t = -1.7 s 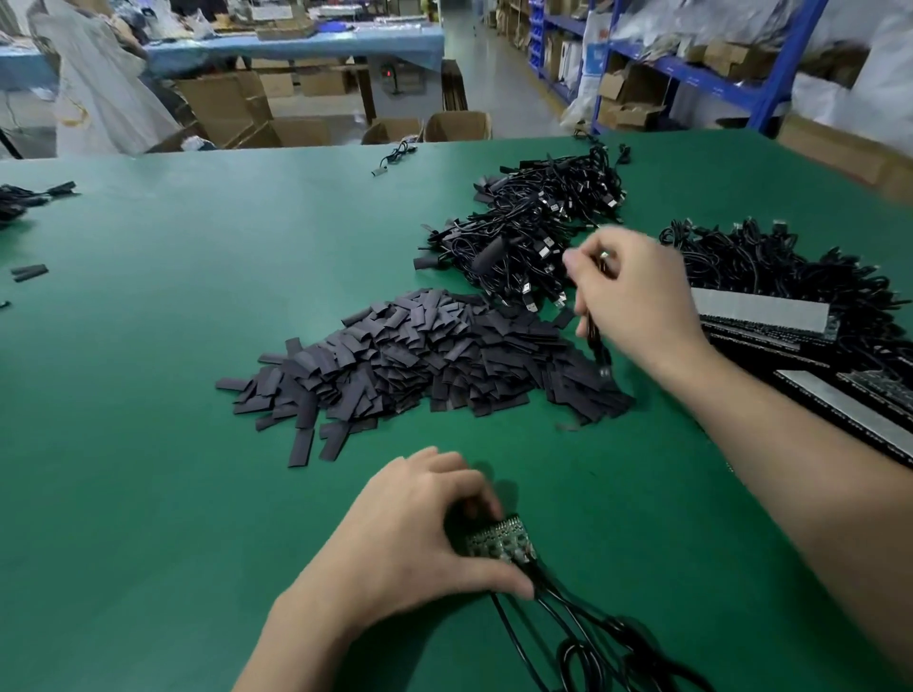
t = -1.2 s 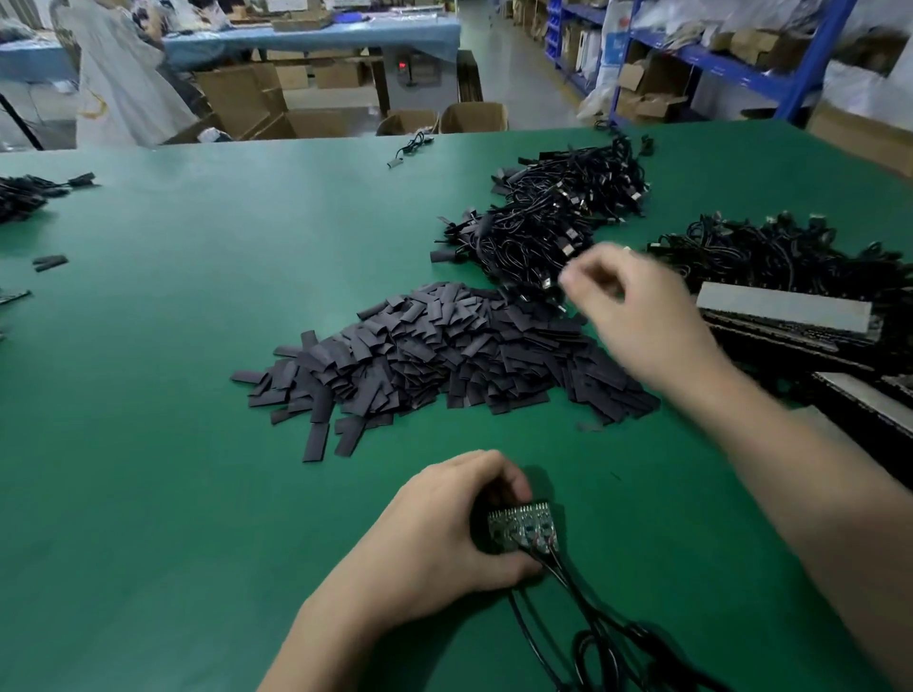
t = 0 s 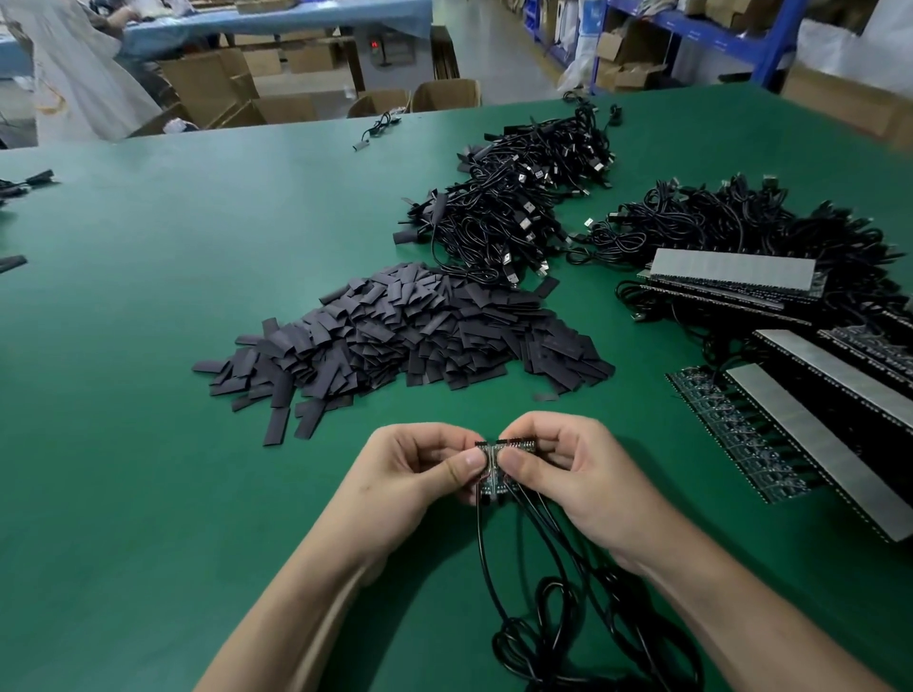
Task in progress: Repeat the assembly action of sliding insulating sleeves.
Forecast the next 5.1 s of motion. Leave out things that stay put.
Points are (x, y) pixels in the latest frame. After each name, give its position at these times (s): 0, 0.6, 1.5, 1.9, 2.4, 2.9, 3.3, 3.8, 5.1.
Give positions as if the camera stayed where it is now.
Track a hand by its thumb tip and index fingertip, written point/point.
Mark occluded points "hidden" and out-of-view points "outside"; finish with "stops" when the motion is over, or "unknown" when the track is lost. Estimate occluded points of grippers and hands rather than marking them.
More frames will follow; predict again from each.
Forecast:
black USB cable with small circuit board: (516, 631) (506, 608) (664, 527) (709, 475) (642, 448) (643, 452) (644, 450) (640, 443) (515, 445)
black USB cable with small circuit board: (561, 606) (547, 621) (537, 617) stops
black USB cable with small circuit board: (631, 609) (629, 630) (628, 601) stops
flat black insulating sleeve: hidden hidden hidden (482, 340) (460, 437) (457, 451) (464, 463) (473, 459) (485, 427)
left hand: (485, 459)/(494, 465) (465, 426)/(477, 429) (489, 334)/(487, 314) (484, 344)/(481, 329) (459, 444)/(462, 430) (460, 454)/(464, 437) (468, 468)/(473, 449) (472, 462)/(476, 440) (462, 434)/(465, 409)
right hand: (491, 456)/(487, 461) (467, 461)/(470, 478) (565, 379)/(556, 425) (707, 311)/(713, 349) (509, 434)/(545, 470) (502, 450)/(541, 486) (498, 465)/(532, 496) (507, 463)/(514, 478) (506, 441)/(499, 453)

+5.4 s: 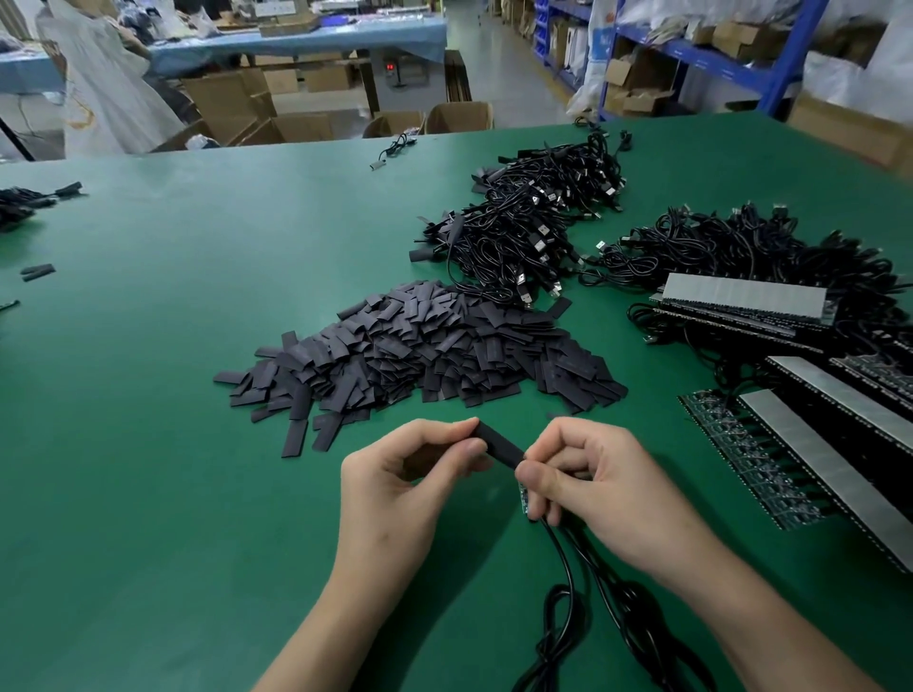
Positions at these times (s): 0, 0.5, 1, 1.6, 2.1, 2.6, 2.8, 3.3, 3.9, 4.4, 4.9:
black USB cable with small circuit board: (531, 467) (521, 471) (523, 467) (581, 323) (493, 252) hidden hidden hidden hidden hidden hidden
black USB cable with small circuit board: (553, 636) (553, 636) (553, 636) (553, 636) (558, 617) (537, 627) (536, 629) (533, 631) (517, 598) (671, 540) (657, 586)
black USB cable with small circuit board: (631, 609) (631, 609) (631, 609) (631, 609) (614, 603) (614, 598) (616, 604) (632, 591) (614, 598) stops
black USB cable with small circuit board: (642, 618) (642, 618) (642, 618) (642, 618) (625, 610) (628, 606) (629, 613) (645, 601) (626, 608) stops
flat black insulating sleeve: (498, 445) (494, 438) (450, 416) (534, 289) hidden hidden hidden hidden hidden hidden hidden
left hand: (472, 446)/(474, 426) (482, 441)/(478, 406) (432, 419)/(434, 401) (547, 514)/(512, 441) (518, 490)/(504, 462) (492, 463)/(493, 459) (487, 467)/(493, 464) (494, 471)/(498, 457) (414, 411)/(412, 390) (359, 417)/(362, 401) (368, 424)/(363, 401)
right hand: (513, 464)/(522, 471) (512, 462)/(516, 482) (520, 486)/(521, 463) (571, 328)/(568, 330) (518, 247)/(516, 254) (500, 462)/(504, 474) (494, 467)/(502, 483) (520, 449)/(539, 476) (523, 448)/(523, 479) (557, 431)/(576, 464) (520, 465)/(537, 484)

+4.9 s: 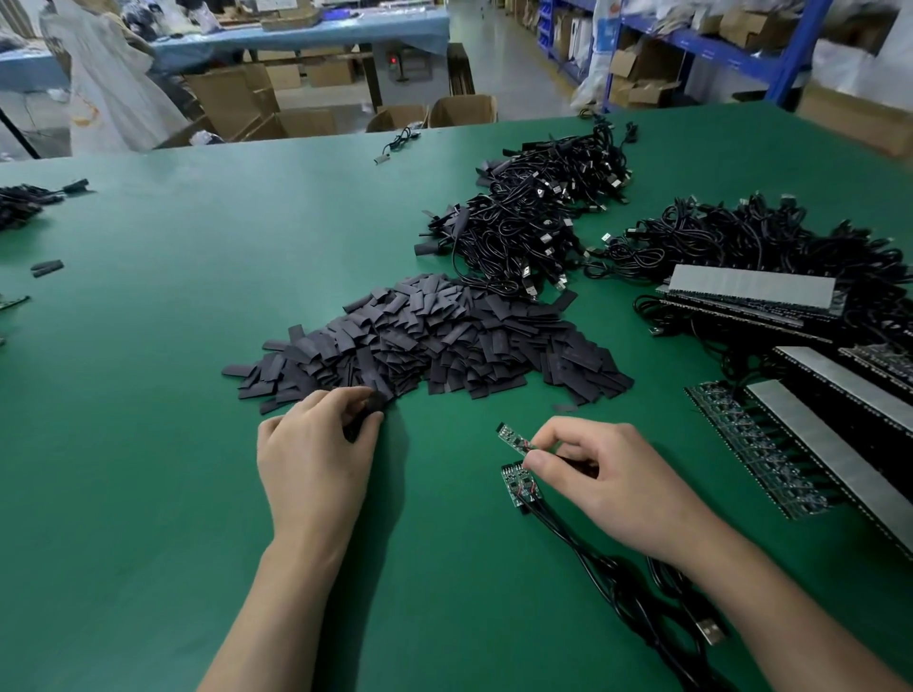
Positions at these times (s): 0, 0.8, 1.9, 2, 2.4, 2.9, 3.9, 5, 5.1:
black USB cable with small circuit board: (663, 574) (663, 567) (672, 576) (673, 576) (673, 578) (663, 569) (641, 552) (594, 536) (592, 535)
flat black insulating sleeve: (362, 411) (483, 439) (494, 473) (495, 472) (501, 476) (499, 469) (496, 435) (491, 419) (491, 417)
left hand: (375, 416)/(370, 393) (485, 451)/(487, 410) (504, 480)/(510, 443) (503, 480)/(509, 443) (506, 483)/(510, 463) (503, 473)/(504, 453) (476, 443)/(473, 409) (469, 422)/(472, 398) (481, 427)/(476, 394)
right hand: (526, 456)/(544, 474) (535, 449)/(559, 479) (527, 478)/(572, 503) (526, 480)/(572, 503) (523, 483)/(556, 506) (532, 465)/(532, 494) (534, 450)/(529, 474) (514, 448)/(505, 468) (513, 448)/(506, 469)

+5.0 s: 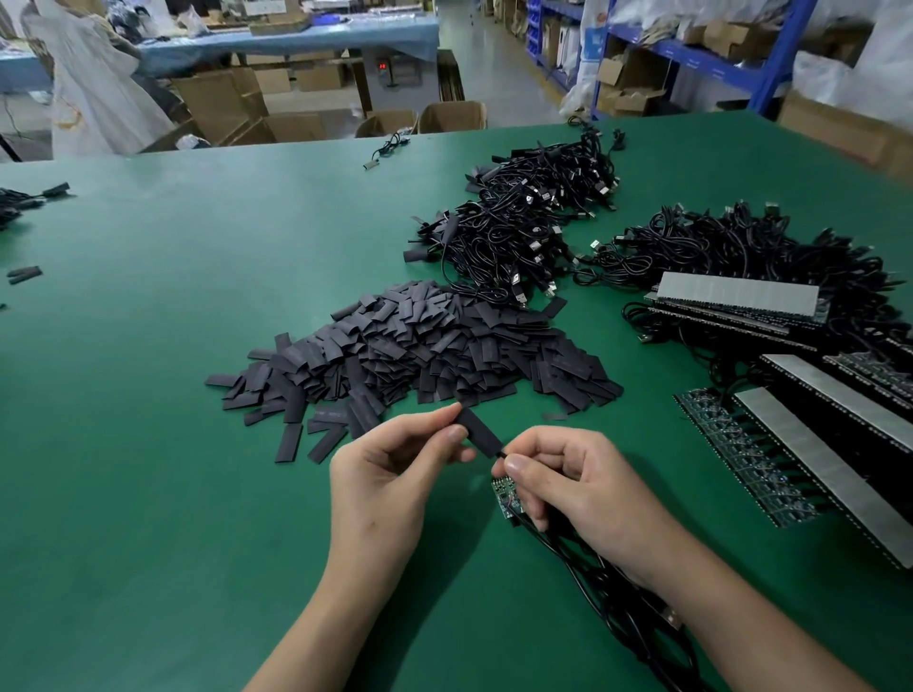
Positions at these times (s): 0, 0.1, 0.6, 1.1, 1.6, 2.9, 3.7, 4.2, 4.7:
black USB cable with small circuit board: (585, 549) (583, 548) (582, 546) (554, 506) (502, 233) (489, 251) hidden hidden hidden
black USB cable with small circuit board: (611, 594) (611, 594) (611, 594) (611, 594) (611, 594) (614, 596) (593, 600) (580, 578) (633, 571)
black USB cable with small circuit board: (622, 604) (622, 604) (622, 604) (622, 604) (622, 604) (622, 604) (606, 603) (533, 519) (533, 519)
flat black insulating sleeve: (479, 432) (480, 431) (484, 429) (437, 401) (456, 226) (444, 196) stops
left hand: (458, 434)/(461, 409) (471, 439)/(465, 405) (494, 457)/(472, 399) (449, 428)/(421, 379) (459, 423)/(446, 386) (530, 521)/(502, 471) (495, 475)/(493, 476) (482, 452)/(470, 444) (387, 425)/(355, 394)
right hand: (504, 459)/(495, 480) (503, 459)/(496, 480) (510, 458)/(496, 475) (513, 472)/(508, 474) (534, 220)/(527, 221) (513, 476)/(518, 466) (498, 460)/(492, 476) (489, 459)/(490, 476) (607, 379)/(592, 401)

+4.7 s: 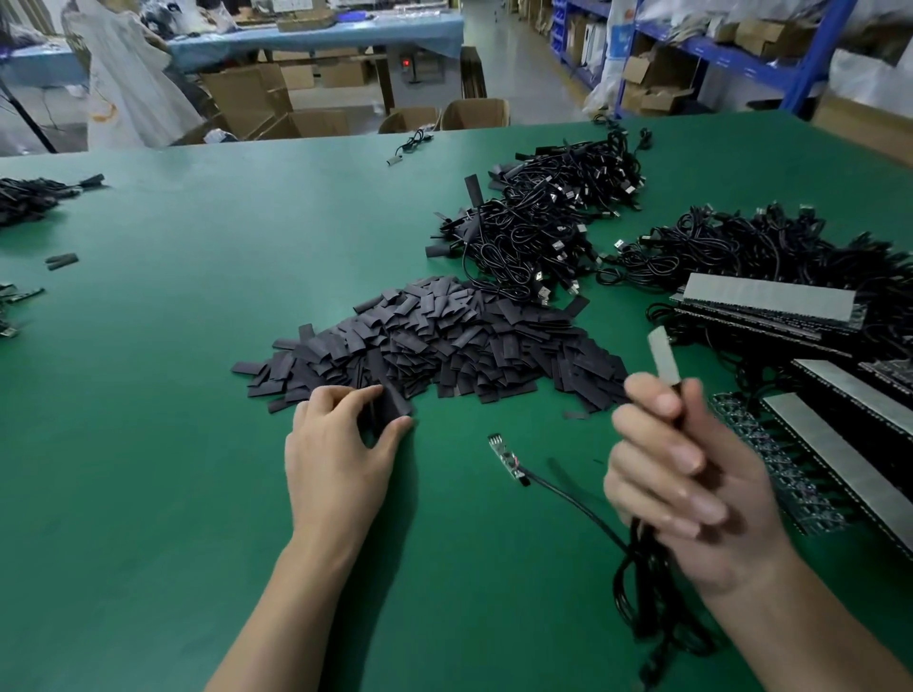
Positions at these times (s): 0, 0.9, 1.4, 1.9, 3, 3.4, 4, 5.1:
black USB cable with small circuit board: (656, 571) (643, 447) (601, 418) (563, 459) (573, 472) (572, 480) (584, 497) (595, 483)
flat black insulating sleeve: (374, 414) (464, 430) (482, 446) (489, 475) (494, 445) (497, 456) (501, 491) (507, 484)
left hand: (408, 417)/(377, 386) (470, 452)/(479, 423) (506, 453)/(512, 431) (509, 479)/(524, 408) (508, 455)/(512, 433) (512, 465)/(515, 443) (522, 503)/(520, 475) (530, 493)/(524, 472)
right hand: (637, 376)/(622, 398) (665, 367)/(633, 365) (554, 403)/(579, 432) (513, 459)/(513, 472) (553, 458)/(586, 491) (548, 468)/(590, 503) (538, 491)/(592, 527) (542, 476)/(551, 507)

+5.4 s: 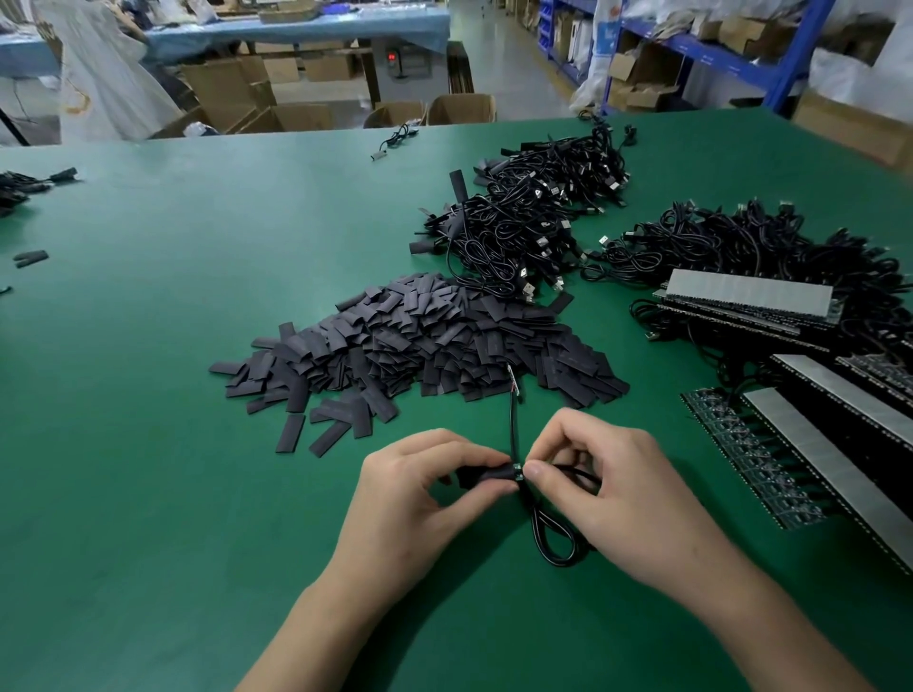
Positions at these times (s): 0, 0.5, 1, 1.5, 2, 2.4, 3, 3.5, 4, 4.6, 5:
black USB cable with small circuit board: (578, 478) (573, 478) (569, 484) (575, 483) (575, 482) (574, 488) (595, 401) (496, 199) hidden hidden hidden
black USB cable with small circuit board: (539, 514) (539, 514) (539, 514) (539, 514) (539, 514) (539, 514) (539, 514) (539, 514) (539, 514) (551, 540) (560, 566)
flat black insulating sleeve: (485, 475) (483, 474) (481, 441) (490, 432) (493, 433) (487, 438) (536, 368) hidden hidden hidden hidden
flat black insulating sleeve: hidden hidden hidden hidden hidden hidden hidden hidden hidden (344, 422) (395, 408)
left hand: (511, 479)/(502, 460) (509, 480)/(503, 460) (490, 455)/(480, 409) (464, 434)/(462, 413) (465, 433)/(469, 407) (465, 425)/(467, 411) (415, 397)/(424, 373) (419, 403)/(432, 388) (322, 410)/(338, 380) (376, 412)/(351, 395) (400, 414)/(400, 397)
right hand: (525, 471)/(536, 474) (517, 471)/(521, 478) (516, 467)/(518, 491) (517, 459)/(519, 489) (520, 459)/(517, 483) (508, 468)/(507, 482) (553, 396)/(543, 402) (473, 197)/(499, 184) (523, 395)/(526, 398) (534, 386)/(548, 393) (525, 412)/(528, 397)

